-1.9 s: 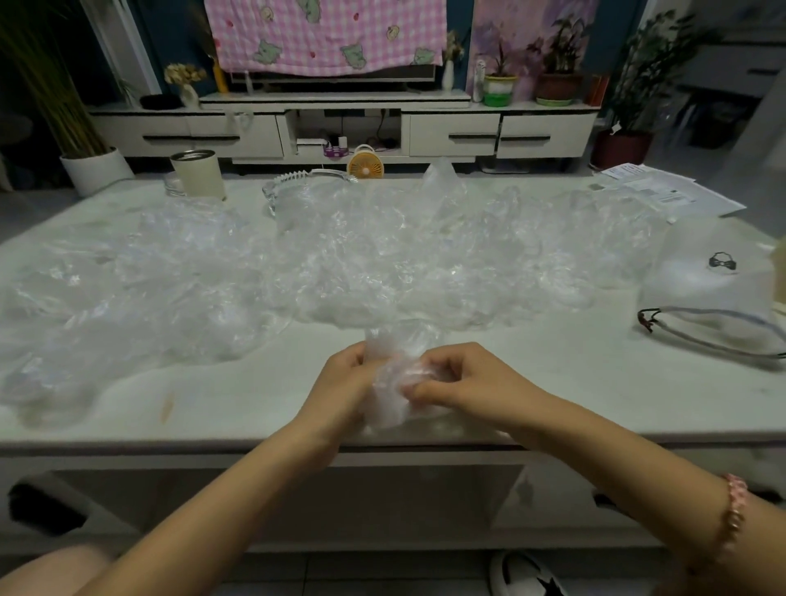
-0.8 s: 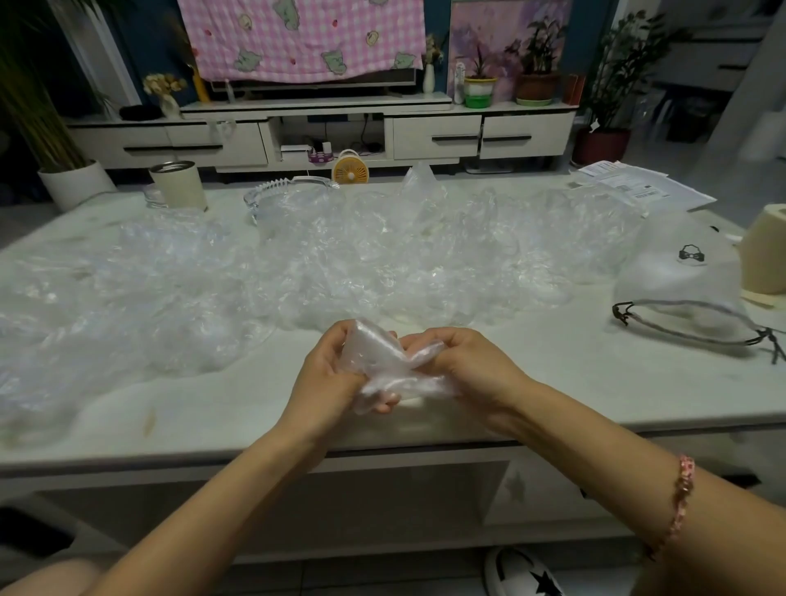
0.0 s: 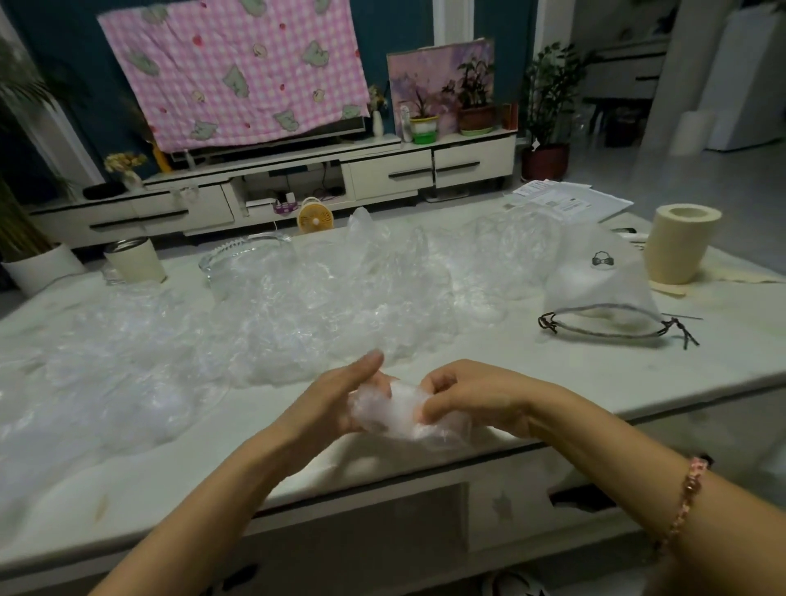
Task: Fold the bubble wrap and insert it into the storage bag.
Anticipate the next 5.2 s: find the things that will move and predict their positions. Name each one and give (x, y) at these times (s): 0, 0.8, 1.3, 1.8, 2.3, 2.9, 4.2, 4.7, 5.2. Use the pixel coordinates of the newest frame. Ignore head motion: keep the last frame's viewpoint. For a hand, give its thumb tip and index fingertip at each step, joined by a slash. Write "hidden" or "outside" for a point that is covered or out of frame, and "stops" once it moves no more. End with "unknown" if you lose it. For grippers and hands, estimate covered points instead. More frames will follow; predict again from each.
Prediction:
clear bubble wrap piece: (405, 414) (533, 357) (604, 336) (605, 299) hidden hidden hidden hidden hidden
clear bubble wrap piece: hidden hidden hidden hidden hidden hidden (423, 406) (407, 414) (402, 398)
left hand: (394, 371)/(401, 398) (520, 329)/(522, 343) (590, 332)/(587, 319) (563, 292)/(573, 291) (581, 329)/(578, 314) (494, 321)/(508, 316) (407, 435)/(398, 373) (372, 438)/(380, 421) (352, 377)/(334, 384)
right hand: (417, 421)/(413, 416) (528, 341)/(529, 336) (602, 336)/(621, 311) (616, 313)/(626, 300) (607, 314)/(602, 292) (601, 278)/(597, 255) (452, 472)/(435, 430) (438, 405)/(443, 401) (423, 354)/(450, 364)

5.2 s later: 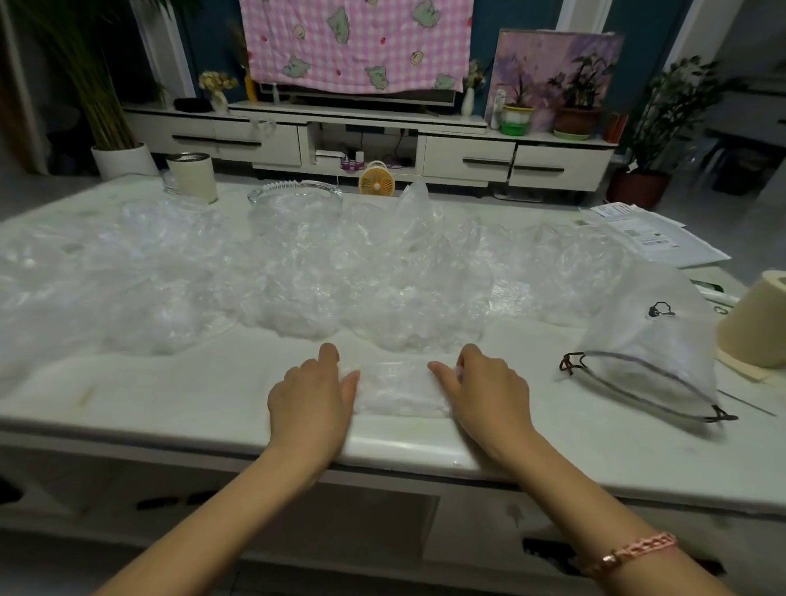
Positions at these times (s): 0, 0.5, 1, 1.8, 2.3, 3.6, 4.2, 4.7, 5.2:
clear bubble wrap piece: (398, 390) (420, 413) (473, 430) (446, 412) (451, 391) (460, 423) (464, 429) (512, 395) (600, 393)
left hand: (353, 353)/(333, 353) (400, 362)/(367, 365) (460, 355)/(449, 375) (446, 376)/(461, 384) (469, 364)/(447, 392) (438, 410)/(468, 435) (459, 406)/(473, 402) (508, 353)/(544, 394) (600, 402)/(607, 417)
right hand: (434, 352)/(460, 372) (434, 366)/(439, 322) (460, 366)/(462, 374) (508, 395)/(477, 327) (456, 388)/(460, 411) (456, 440)/(448, 415) (464, 441)/(462, 435) (506, 394)/(499, 391) (601, 399)/(620, 391)

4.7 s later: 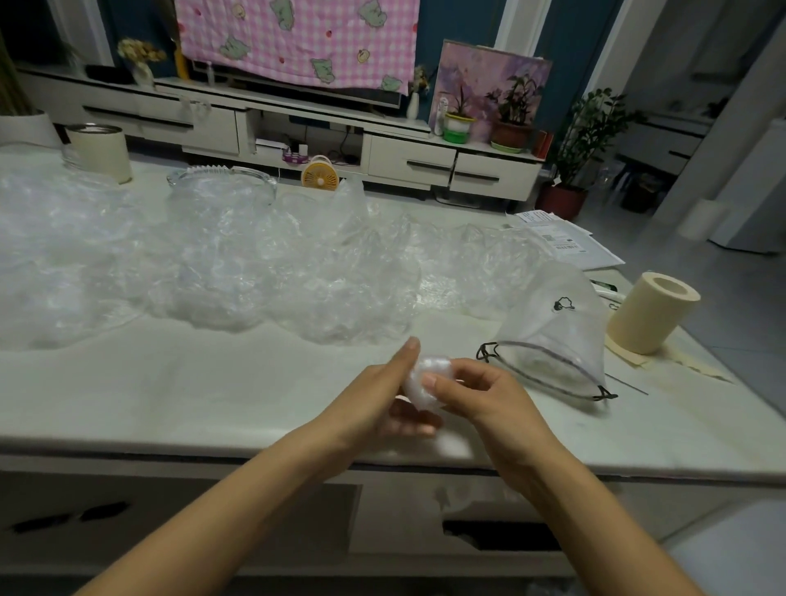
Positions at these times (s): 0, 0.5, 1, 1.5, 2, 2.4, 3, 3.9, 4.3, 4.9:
clear bubble wrap piece: (426, 380) (507, 377) (526, 372) hidden hidden hidden hidden hidden hidden hidden
clear bubble wrap piece: hidden hidden hidden hidden hidden (373, 272) (399, 303) (380, 401) (388, 399) (364, 390)
translucent drawstring storage bag: (555, 329) (555, 329) (563, 315) (546, 309) (549, 321) stops
left hand: (423, 340)/(455, 378) (507, 386)/(511, 398) (511, 331)/(512, 325) (515, 356)/(508, 366) (400, 271)/(363, 248) (369, 191)/(372, 202) (362, 247)/(376, 247) (387, 404)/(374, 339) (393, 431)/(378, 390) (330, 394)/(337, 395)
right hand: (421, 379)/(415, 376) (508, 382)/(523, 375) (534, 370)/(540, 366) (557, 345)/(553, 325) (535, 345)/(545, 310) (493, 334)/(488, 319) (432, 301)/(432, 285) (387, 366)/(383, 331) (419, 350)/(404, 333) (405, 399)/(403, 406)

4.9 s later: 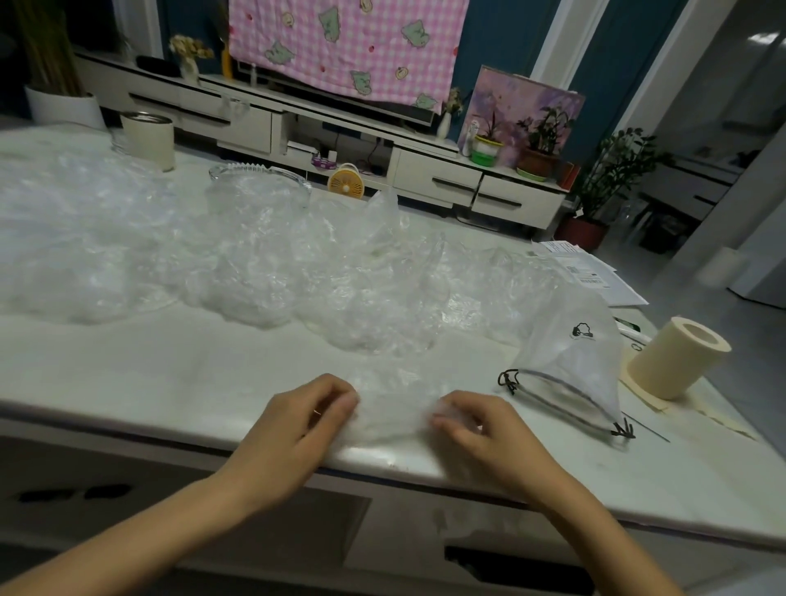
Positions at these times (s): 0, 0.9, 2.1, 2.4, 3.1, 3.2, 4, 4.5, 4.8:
clear bubble wrap piece: (391, 403) (392, 402) (360, 485) (347, 451) (357, 399) (355, 392) (366, 405) (372, 424) (380, 425)
left hand: (363, 404)/(366, 406) (354, 356)/(317, 372) (372, 394)/(388, 426) (354, 414)/(365, 422) (382, 401)/(369, 405) (375, 415)/(351, 409) (336, 389)/(340, 405) (353, 407)/(362, 401) (359, 387)/(380, 389)
right hand: (428, 417)/(425, 424) (462, 359)/(460, 358) (399, 413)/(362, 417) (412, 435)/(373, 355) (347, 408)/(356, 431) (346, 408)/(351, 429) (381, 382)/(376, 397) (367, 410)/(367, 399) (375, 428)/(376, 427)

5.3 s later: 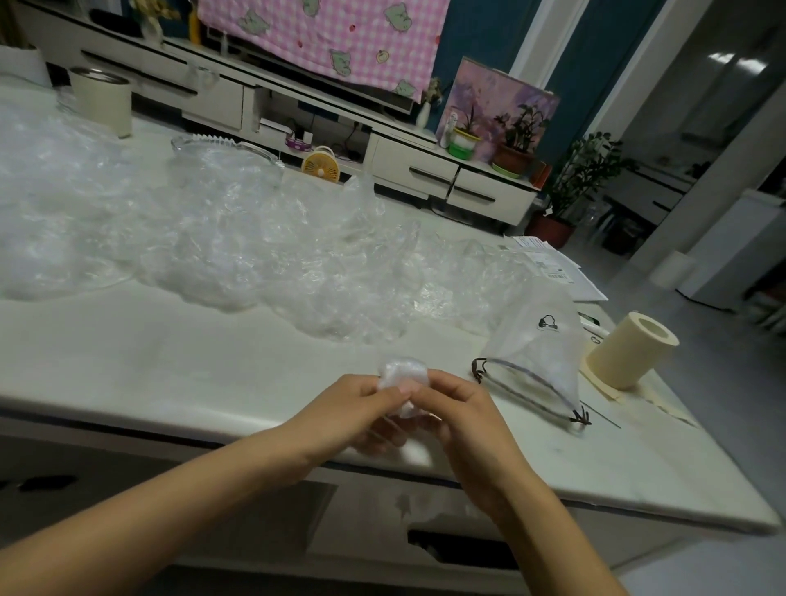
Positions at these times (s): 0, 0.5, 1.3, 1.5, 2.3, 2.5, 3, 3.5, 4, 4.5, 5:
clear bubble wrap piece: (404, 381) (512, 400) hidden hidden hidden hidden hidden hidden hidden hidden hidden
clear bubble wrap piece: hidden hidden hidden hidden (385, 292) (408, 265) (378, 307) (318, 321) (304, 402) (298, 394) (286, 399)
translucent drawstring storage bag: (537, 348) (544, 344) (530, 329) (537, 336) (540, 352) stops
left hand: (415, 379)/(421, 410) (498, 369)/(495, 329) (488, 359)/(497, 324) (469, 394)/(473, 369) (412, 227)/(399, 237) (433, 179)/(437, 195) (353, 263)/(374, 266) (271, 254)/(296, 257) (302, 397)/(291, 370) (297, 401)/(302, 329) (253, 403)/(276, 407)
right hand: (399, 389)/(384, 384) (510, 395)/(535, 385) (530, 377)/(529, 345) (532, 361)/(533, 347) (465, 339)/(465, 317) (468, 322)/(471, 303) (401, 297)/(405, 288) (338, 395)/(327, 374) (338, 357)/(327, 340) (308, 396)/(335, 334) (288, 473)/(295, 378)

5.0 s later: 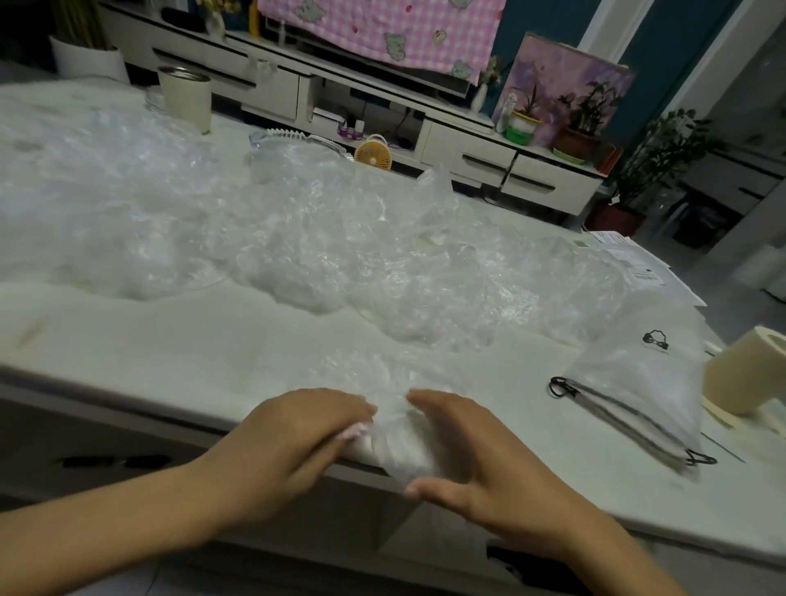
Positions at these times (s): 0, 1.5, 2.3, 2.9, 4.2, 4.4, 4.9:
clear bubble wrap piece: (393, 418) (418, 478) (410, 462) (372, 427) (412, 394) (410, 400) (416, 421)
left hand: (367, 423)/(381, 424) (407, 406)/(377, 392) (401, 353)/(421, 390) (396, 383)/(401, 393) (395, 401)/(414, 379) (385, 404)/(397, 397) (432, 399)/(408, 411)
right hand: (396, 496)/(400, 394) (382, 430)/(389, 421) (441, 399)/(403, 394) (383, 443)/(364, 414) (420, 405)/(431, 400) (447, 361)/(435, 401) (414, 430)/(408, 403)

